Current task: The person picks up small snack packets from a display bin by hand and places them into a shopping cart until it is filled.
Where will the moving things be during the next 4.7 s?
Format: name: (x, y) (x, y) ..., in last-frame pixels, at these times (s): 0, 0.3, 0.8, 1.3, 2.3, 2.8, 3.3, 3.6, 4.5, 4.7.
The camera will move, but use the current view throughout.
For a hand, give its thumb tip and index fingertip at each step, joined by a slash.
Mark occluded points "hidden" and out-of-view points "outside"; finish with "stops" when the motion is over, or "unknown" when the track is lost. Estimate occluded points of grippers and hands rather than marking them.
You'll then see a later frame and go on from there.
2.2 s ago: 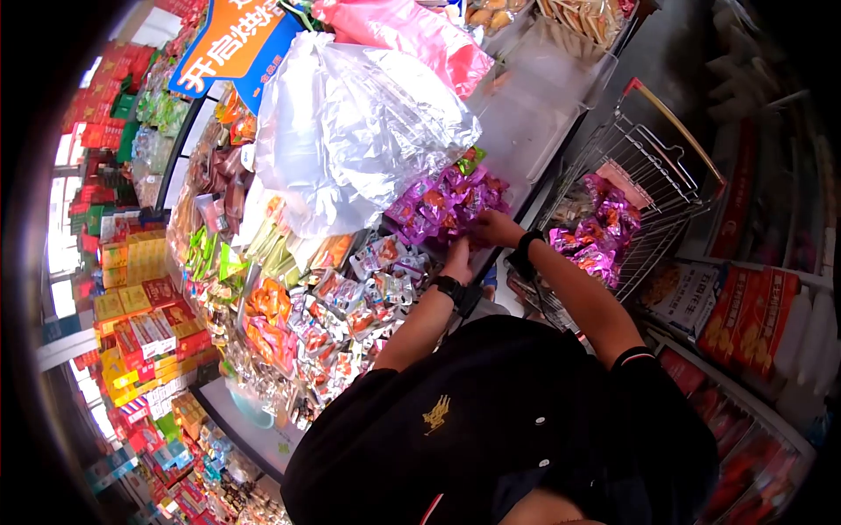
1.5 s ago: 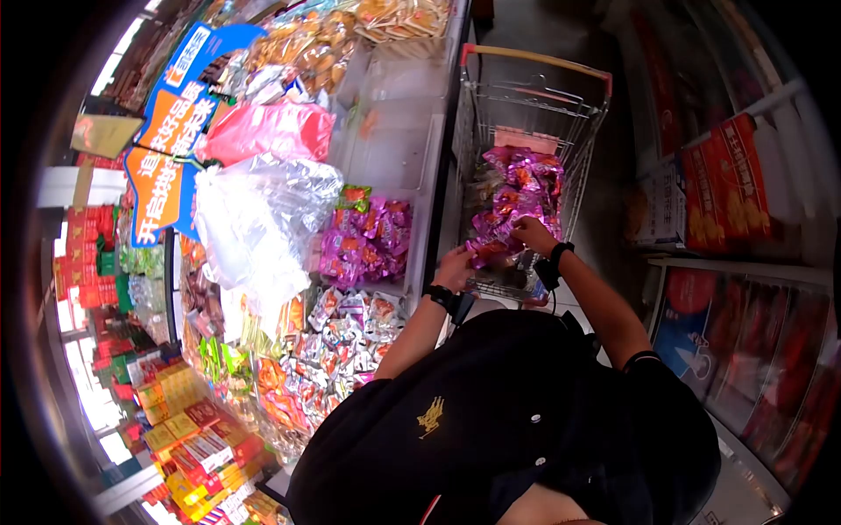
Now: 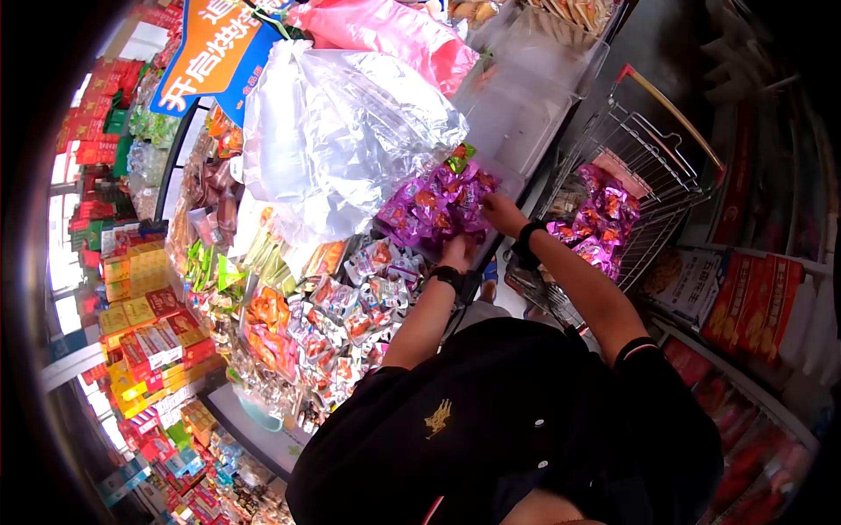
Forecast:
purple snack packet: hidden (466, 212) (460, 208) (481, 224) (606, 269) hidden hidden hidden hidden hidden
purple snack packet: hidden hidden hidden hidden hidden hidden (469, 219) (456, 216) (493, 234) (548, 254)
left hand: (471, 234)/(470, 236) (477, 226)/(480, 225) (458, 216)/(459, 217) (474, 238)/(475, 237) (578, 260)/(581, 249) (492, 245)/(492, 240) (473, 235)/(476, 238) (474, 225)/(475, 224) (483, 239)/(491, 234) (529, 252)/(536, 251)
right hand: (483, 211)/(482, 204) (469, 198)/(465, 184) (467, 188)/(471, 177) (499, 210)/(497, 203) (634, 272)/(632, 265) (581, 242)/(578, 238) (484, 210)/(482, 205) (458, 206)/(457, 204) (505, 213)/(508, 210) (564, 242)/(566, 236)

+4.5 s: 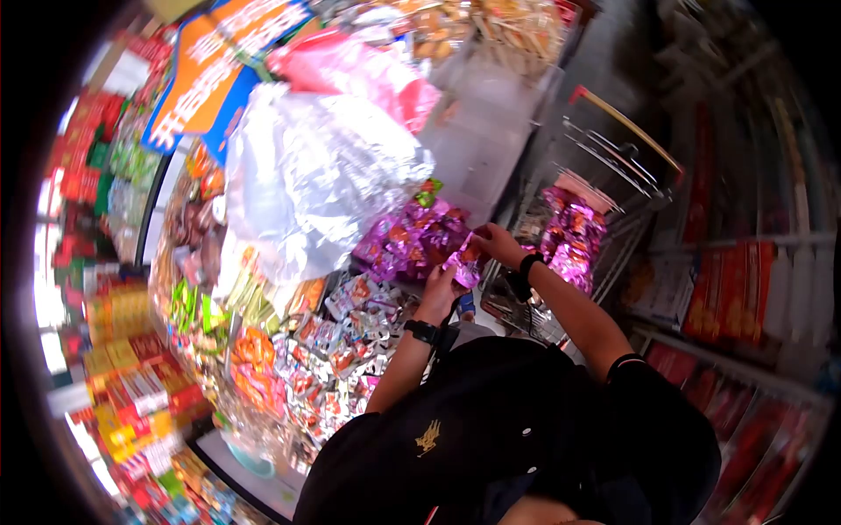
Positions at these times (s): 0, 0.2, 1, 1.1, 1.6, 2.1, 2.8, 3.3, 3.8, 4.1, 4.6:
purple snack packet: (464, 260) (518, 273) (583, 289) (576, 296) hidden hidden hidden hidden hidden hidden hidden
purple snack packet: hidden hidden hidden hidden hidden (439, 258) (425, 255) (466, 261) (560, 282) (587, 274) hidden
left hand: (455, 265)/(463, 261) (500, 274)/(507, 272) (565, 282)/(565, 276) (556, 287)/(557, 283) (486, 286)/(483, 285) (423, 266)/(428, 264) (429, 257)/(431, 250) (463, 273)/(464, 270) (541, 278)/(542, 281) (571, 277)/(570, 270) (486, 275)/(487, 269)
right hand: (474, 240)/(476, 236) (532, 260)/(533, 254) (609, 290)/(609, 284) (605, 287)/(604, 283) (561, 273)/(560, 266) (453, 248)/(449, 243) (418, 245)/(420, 240) (478, 242)/(479, 238) (582, 284)/(581, 281) (608, 276)/(608, 267) (551, 258)/(548, 253)

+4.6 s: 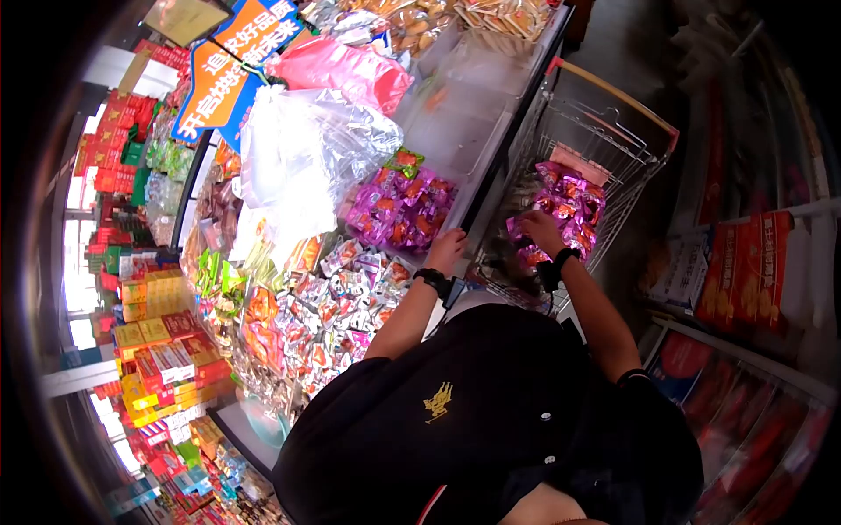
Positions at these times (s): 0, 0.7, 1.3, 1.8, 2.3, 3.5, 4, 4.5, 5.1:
purple snack packet: hidden (411, 228) (409, 228) (411, 224) (529, 231) hidden hidden hidden hidden
left hand: (463, 239)/(465, 234) (425, 237)/(428, 241) (418, 232)/(422, 229) (420, 240)/(425, 233) (511, 242)/(515, 237) outside outside (205, 509)/(189, 510) unknown
right hand: (523, 220)/(523, 216) (410, 221)/(406, 217) (410, 218)/(410, 212) (418, 211)/(422, 209) (553, 236)/(557, 231) unknown

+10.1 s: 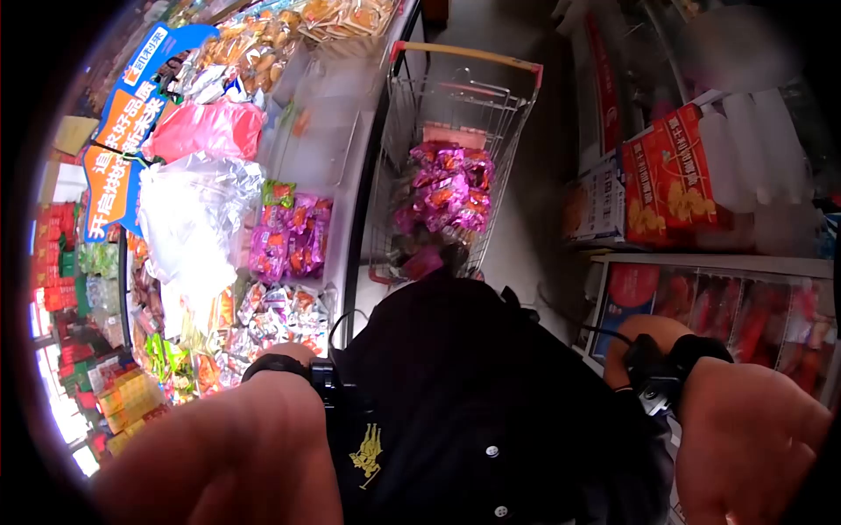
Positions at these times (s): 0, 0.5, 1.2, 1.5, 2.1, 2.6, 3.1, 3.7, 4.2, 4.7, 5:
purple snack packet: hidden hidden hidden hidden (332, 244) (340, 240) (362, 235) (445, 251) (423, 264) (423, 264) hidden
purple snack packet: hidden hidden hidden hidden hidden hidden hidden hidden hidden (300, 245) (283, 252)

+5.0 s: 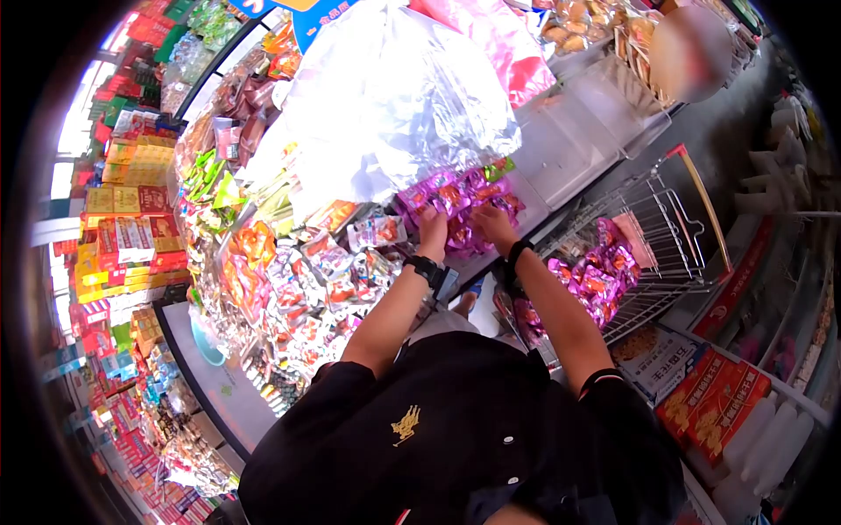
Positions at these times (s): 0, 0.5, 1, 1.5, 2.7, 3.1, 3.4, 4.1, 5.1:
purple snack packet: (459, 223) (461, 213) (538, 279) (558, 336) hidden hidden hidden hidden hidden
purple snack packet: hidden hidden hidden hidden (470, 242) (446, 241) (443, 232) (551, 306) (552, 333)
left hand: (445, 214)/(449, 208) (459, 224)/(461, 217) (515, 270)/(518, 264) (535, 324)/(538, 318) (431, 229)/(438, 228) (439, 233)/(440, 232) (448, 237)/(455, 241) (533, 293)/(536, 292) (424, 205)/(434, 205)
right hand: (475, 215)/(472, 217) (471, 209)/(470, 208) (563, 292)/(560, 283) (586, 350)/(584, 345) (507, 248)/(503, 244) (447, 227)/(446, 223) (450, 223)/(450, 223) (570, 312)/(572, 308) (562, 315)/(559, 309)

